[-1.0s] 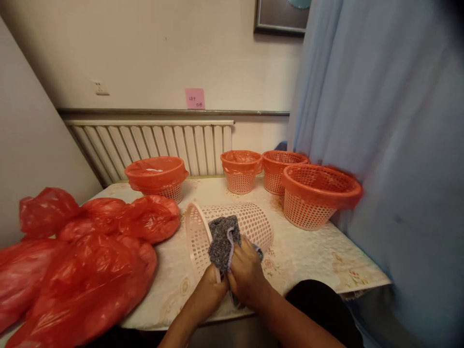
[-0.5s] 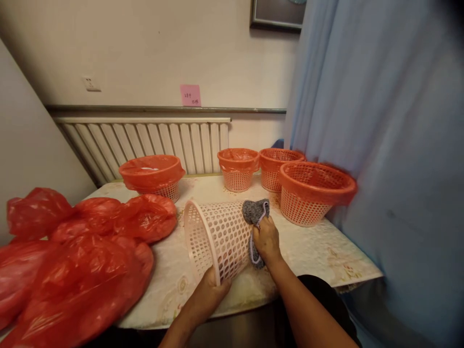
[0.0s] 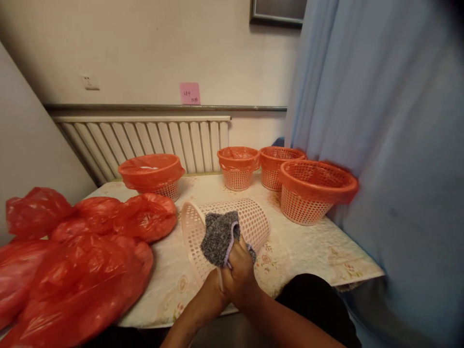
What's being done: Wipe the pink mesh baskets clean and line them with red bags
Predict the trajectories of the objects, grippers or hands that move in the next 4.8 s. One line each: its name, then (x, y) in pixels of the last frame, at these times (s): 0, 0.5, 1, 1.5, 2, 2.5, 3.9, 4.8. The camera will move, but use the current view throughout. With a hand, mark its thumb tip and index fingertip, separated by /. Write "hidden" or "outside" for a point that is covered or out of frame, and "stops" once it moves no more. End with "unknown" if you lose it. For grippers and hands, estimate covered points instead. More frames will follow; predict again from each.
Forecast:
gray cloth with purple trim: (223, 242) (253, 222) (258, 222) (224, 236) (260, 220) (220, 248) (216, 254) (267, 224)
left hand: (238, 279)/(245, 274) (230, 295)/(241, 271) (228, 266)/(229, 243) (230, 270)/(232, 256) (223, 285)/(234, 270) (224, 275)/(227, 270) (224, 302)/(233, 287) (216, 268)/(217, 242)
right hand: (226, 262)/(213, 255) (256, 224)/(249, 219) (262, 223)/(254, 218) (229, 252)/(220, 253) (263, 222)/(255, 217) (222, 268)/(217, 270) (221, 266)/(204, 260) (269, 219)/(263, 215)

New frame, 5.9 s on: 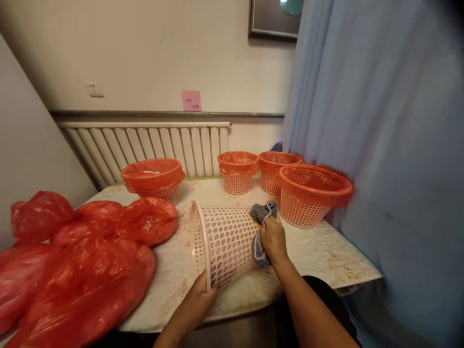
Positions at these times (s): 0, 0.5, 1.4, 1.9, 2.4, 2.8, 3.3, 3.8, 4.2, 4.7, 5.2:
gray cloth with purple trim: (263, 226) (227, 246) (266, 225) (226, 248) (269, 226) (227, 245) (269, 226) (235, 241) (253, 228) (227, 246) (268, 225)
left hand: (219, 284)/(228, 264) (227, 290)/(238, 269) (225, 261)/(225, 242) (229, 269)/(233, 254) (227, 276)/(234, 260) (232, 280)/(240, 267) (233, 299)/(241, 275) (238, 264)/(238, 246) (241, 270)/(244, 252) (237, 279)/(241, 263) (232, 300)/(239, 273)
right hand: (267, 225)/(259, 219) (230, 254)/(217, 251) (268, 223)/(262, 218) (228, 261)/(216, 258) (271, 222)/(265, 218) (229, 260)/(218, 258) (270, 221)/(265, 219) (240, 251)/(231, 251) (257, 230)/(249, 223) (234, 257)/(224, 256) (269, 223)/(264, 219)

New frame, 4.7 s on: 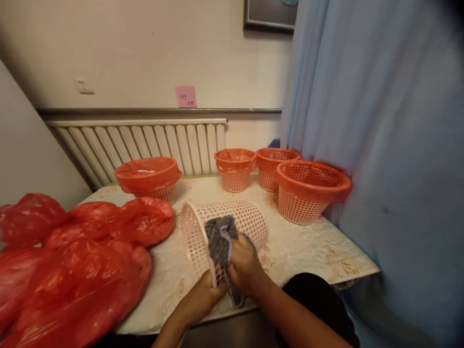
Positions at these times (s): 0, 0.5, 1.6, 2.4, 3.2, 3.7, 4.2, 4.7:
pink mesh basket: (223, 239) (221, 240) (220, 240) (219, 242) (217, 243) (216, 243) (213, 240) hidden
gray cloth with purple trim: (223, 246) (265, 223) (264, 224) (218, 252) (249, 231) stops
left hand: (234, 280)/(238, 263) (229, 300)/(236, 273) (231, 292)/(238, 264) (225, 259)/(228, 245) (228, 277)/(233, 258) (228, 279)/(231, 258) (226, 281)/(229, 261) unknown
right hand: (231, 258)/(220, 257) (266, 221)/(261, 216) (265, 222)/(259, 217) (221, 268)/(208, 266) (252, 229)/(245, 224) stops

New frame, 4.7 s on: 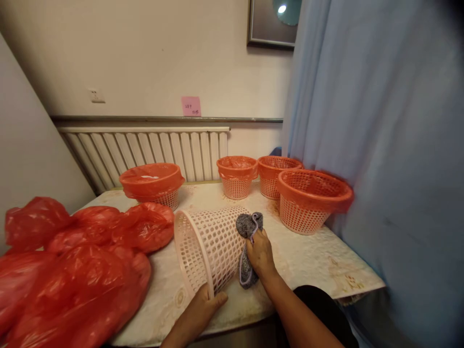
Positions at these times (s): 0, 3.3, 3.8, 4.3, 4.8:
gray cloth with purple trim: (249, 240) (261, 234) stops
right hand: (252, 239)/(245, 234) (263, 231)/(257, 228) stops

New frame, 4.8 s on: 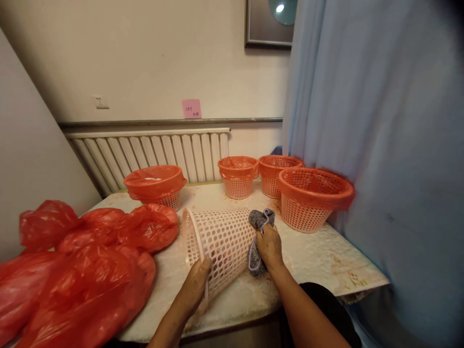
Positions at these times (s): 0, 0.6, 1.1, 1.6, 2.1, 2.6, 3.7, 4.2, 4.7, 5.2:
gray cloth with purple trim: (260, 235) (260, 235) (259, 236) (217, 261) (262, 233) (218, 258) (248, 240) (231, 250) (247, 240) (232, 249)
left hand: (210, 253)/(224, 249) (211, 256)/(224, 250) (211, 258)/(223, 253) (207, 256)/(221, 256) (210, 263)/(221, 262) unknown
right hand: (261, 231)/(257, 228) (261, 232)/(257, 229) (260, 232)/(256, 229) (220, 276)/(209, 272) (263, 229)/(259, 227) (222, 273)/(209, 268) (251, 240)/(243, 235) (236, 255)/(226, 249) (249, 242)/(241, 234) (237, 255)/(227, 249)

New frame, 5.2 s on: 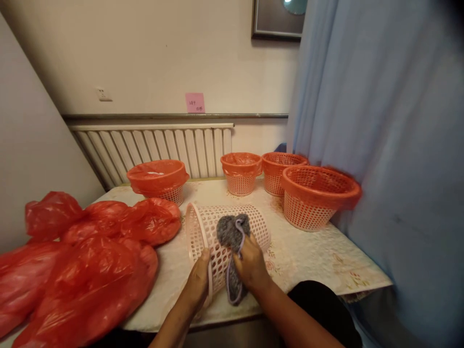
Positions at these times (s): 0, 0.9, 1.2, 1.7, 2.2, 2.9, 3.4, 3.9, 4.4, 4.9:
gray cloth with purple trim: (234, 245) (225, 255) (244, 239) (254, 234) (239, 242) (261, 231) (228, 251) (261, 231) (231, 247) (264, 231)
left hand: (210, 246)/(228, 244) (209, 256)/(226, 252) (208, 256)/(225, 252) (213, 260)/(228, 256) (213, 268)/(226, 263) (219, 247)/(229, 242) (218, 250)/(230, 249) (217, 262)/(227, 255) (216, 271)/(228, 265) (215, 273)/(225, 264)
right hand: (239, 251)/(229, 245) (228, 269)/(218, 267) (248, 241)/(240, 235) (255, 234)/(250, 228) (242, 245)/(234, 240) (261, 228)/(256, 224) (232, 261)/(221, 257) (261, 229)/(256, 224) (236, 253)/(226, 247) (266, 227)/(262, 223)

